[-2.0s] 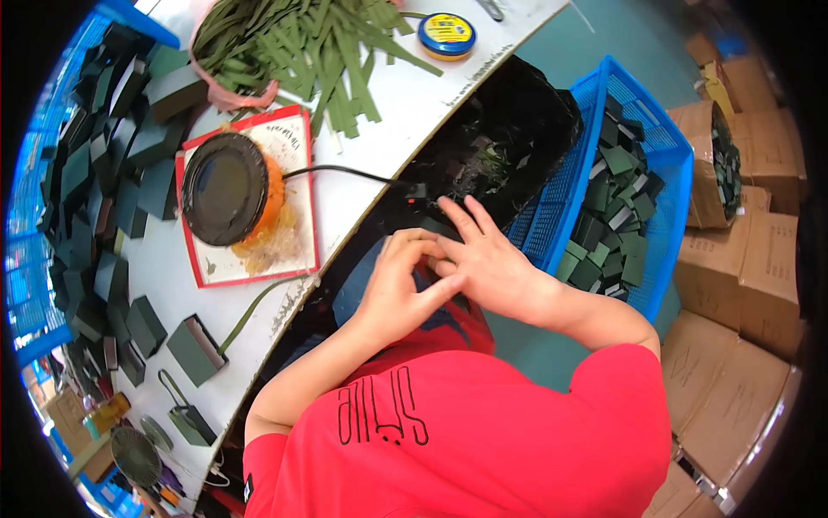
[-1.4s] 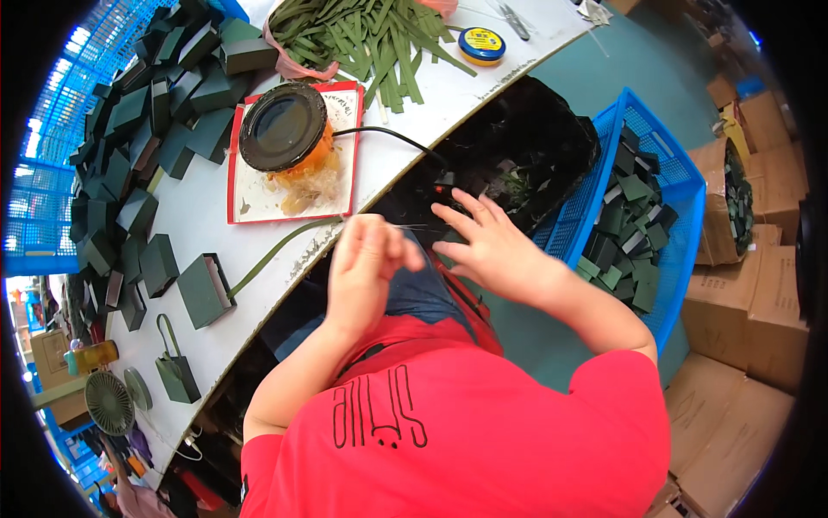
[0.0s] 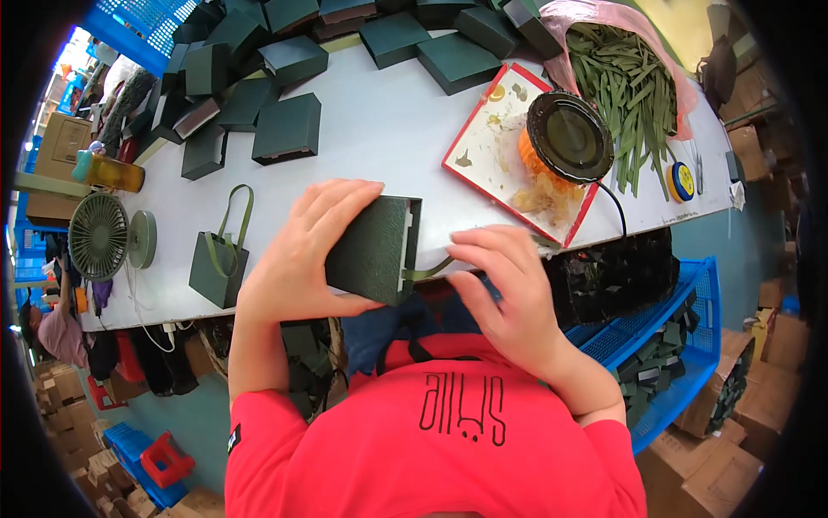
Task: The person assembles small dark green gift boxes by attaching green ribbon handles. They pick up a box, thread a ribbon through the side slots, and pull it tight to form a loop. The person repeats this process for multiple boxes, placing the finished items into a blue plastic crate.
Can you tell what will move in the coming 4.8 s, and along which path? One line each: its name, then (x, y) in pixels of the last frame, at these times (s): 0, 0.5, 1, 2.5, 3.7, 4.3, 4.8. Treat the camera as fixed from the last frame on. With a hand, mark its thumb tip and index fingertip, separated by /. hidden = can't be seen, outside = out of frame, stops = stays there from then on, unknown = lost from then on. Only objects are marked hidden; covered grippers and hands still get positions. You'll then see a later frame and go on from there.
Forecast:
dark green gift box: (375, 249) (429, 251) (426, 272) hidden (451, 277) (456, 277) (393, 224)
green ribbon strip: (442, 264) (470, 272) (490, 296) (522, 256) (499, 319) (496, 302) (471, 229)
left hand: (369, 292)/(379, 186) (422, 290)/(443, 193) (427, 311)/(434, 212) unknown
right hand: (454, 281)/(460, 266) (474, 279)/(483, 266) (554, 274)/(534, 264) (588, 187)/(583, 201) (486, 257)/(501, 270) (502, 243)/(488, 262) (575, 227)/(566, 221)

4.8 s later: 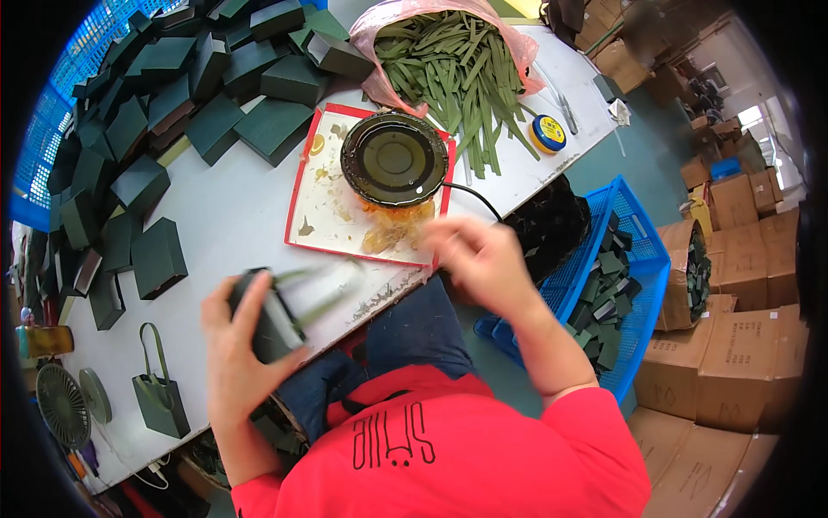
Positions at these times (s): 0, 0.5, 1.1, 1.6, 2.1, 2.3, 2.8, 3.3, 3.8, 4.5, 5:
dark green gift box: (268, 317) (234, 308) (243, 312) (314, 387) (375, 392) (380, 393) (268, 321) (269, 319) (288, 326) (320, 344) (314, 333)
green ribbon strip: (343, 285) (186, 244) (227, 291) (275, 390) (346, 381) (358, 385) (278, 334) (279, 334) (283, 358) (313, 370) (314, 363)
green ribbon strip: hidden (472, 154) (507, 184) (450, 271) (417, 309) (389, 313) (435, 250) (435, 247) (396, 282) (361, 355) (365, 343)
left hand: (299, 353)/(265, 281) (206, 321)/(200, 317) (266, 349)/(246, 297) (308, 457)/(313, 313) (353, 450)/(410, 333) (375, 450)/(403, 333) (297, 350)/(261, 270) (296, 350)/(259, 272) (319, 364)/(279, 275) (343, 382)/(320, 289) (340, 367)/(309, 280)
right hand: (435, 244)/(428, 239) (474, 148)/(467, 132) (514, 161)/(510, 152) (477, 306)/(485, 288) (421, 315)/(410, 298) (401, 320)/(393, 311) (442, 207)/(436, 220) (435, 198)/(441, 214) (404, 285)/(408, 293) (346, 360)/(366, 366) (351, 341)/(358, 331)

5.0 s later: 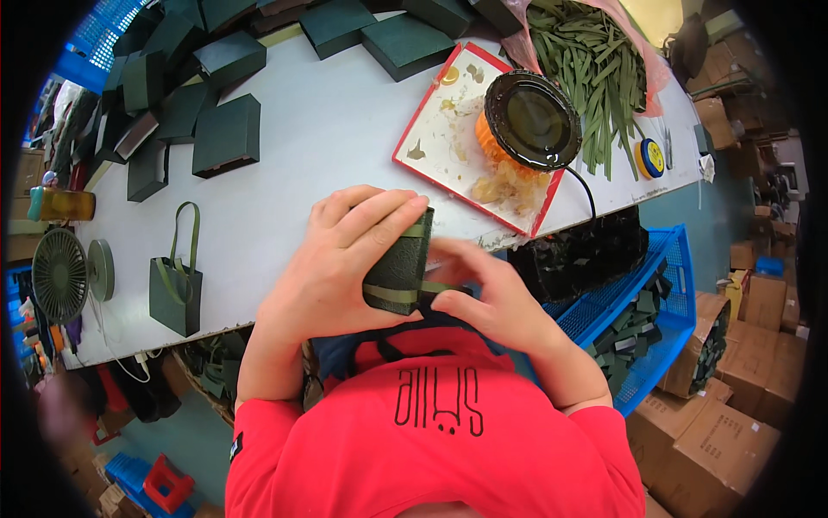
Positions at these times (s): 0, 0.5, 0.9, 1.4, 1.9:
dark green gift box: (399, 262) (405, 264) (354, 258) (396, 268) (411, 270)
green ribbon strip: (387, 294) (387, 301) (335, 291) (380, 300) (395, 304)
green ribbon strip: (444, 289) (469, 283) (466, 258) (491, 250) (490, 251)
left hand: (407, 306)/(418, 204) (419, 318)/(418, 201) (374, 309)/(359, 204) (403, 318)/(411, 212) (419, 320)/(432, 218)
right hand: (432, 282)/(438, 274) (492, 270)/(465, 242) (568, 227)/(544, 207) (567, 185)/(550, 191) (554, 167)/(545, 183)

